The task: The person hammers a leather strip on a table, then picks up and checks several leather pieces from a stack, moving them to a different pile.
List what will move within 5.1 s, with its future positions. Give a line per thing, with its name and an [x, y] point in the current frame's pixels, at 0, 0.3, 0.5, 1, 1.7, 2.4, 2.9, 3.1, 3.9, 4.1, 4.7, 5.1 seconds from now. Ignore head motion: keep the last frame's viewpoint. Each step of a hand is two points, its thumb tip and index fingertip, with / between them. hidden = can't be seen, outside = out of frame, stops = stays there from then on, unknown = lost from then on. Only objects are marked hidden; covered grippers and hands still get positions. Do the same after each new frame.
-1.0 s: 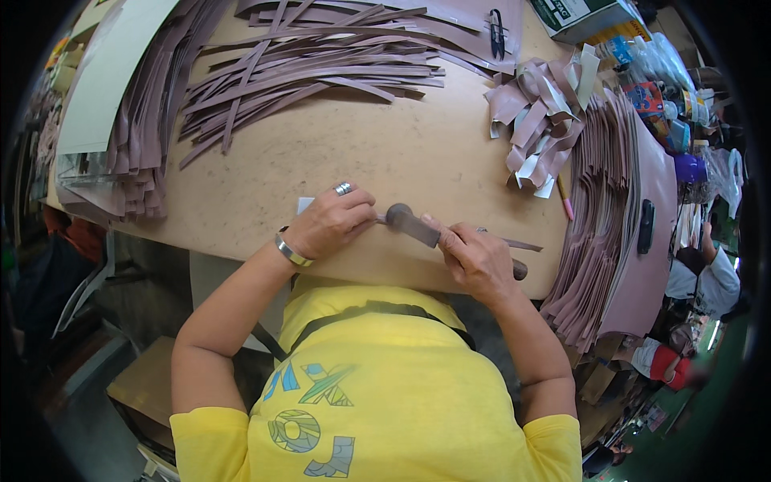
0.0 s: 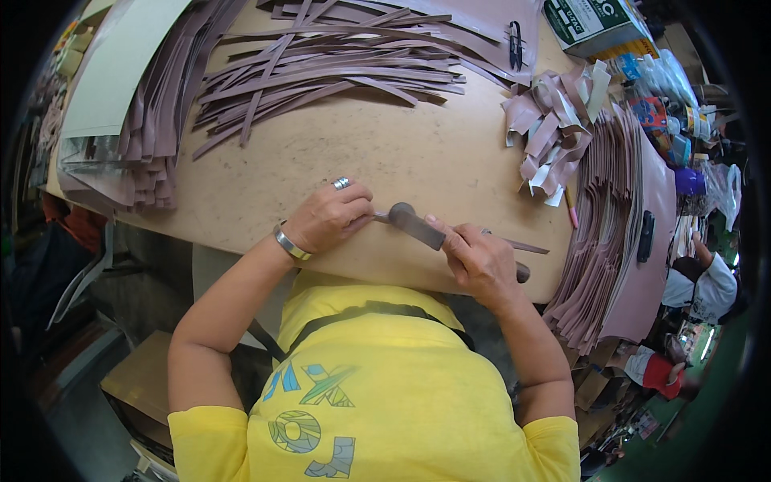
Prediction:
hammer with wooden handle: [435, 237] [424, 237] [428, 231] [415, 234] [417, 233] [414, 228] [403, 230] [400, 226] [385, 224] [385, 225] [377, 219] [368, 216]
narrow mauve leather strip: [485, 234] [479, 233] [479, 229] [476, 232] [475, 230] [474, 229] [476, 232] [474, 230] [461, 229] stops
left hand: [366, 218]/[367, 213] [366, 217]/[367, 213] [358, 216]/[358, 212] [352, 224]/[357, 211] [349, 217]/[353, 205] [350, 216]/[349, 213] [341, 216]/[344, 210] [341, 217]/[343, 210] [335, 214]/[338, 206] [330, 214]/[331, 205] [327, 213]/[328, 204] [320, 210]/[318, 202]
right hand: [457, 248]/[428, 217] [449, 246]/[419, 215] [450, 245]/[420, 213] [439, 246]/[407, 214] [442, 246]/[410, 212] [440, 245]/[408, 212] [430, 241]/[397, 211] [429, 240]/[395, 209] [417, 241]/[383, 207] [419, 240]/[380, 206] [408, 238]/[368, 200] [401, 236]/[359, 199]

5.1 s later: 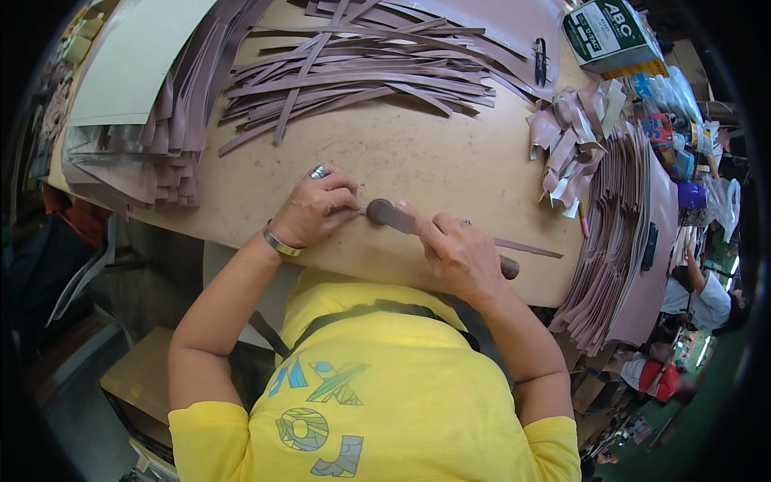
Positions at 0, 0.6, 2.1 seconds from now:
hammer with wooden handle: [418, 225] [428, 219] [453, 181]
narrow mauve leather strip: [487, 237] [486, 239] [477, 199]
black thread snips: [541, 63] [541, 63] [555, 162]
left hand: [351, 213]/[352, 206] [332, 206]/[332, 187] [436, 233]/[452, 194]
right hand: [434, 243]/[399, 205] [405, 233]/[392, 193] [547, 170]/[546, 146]

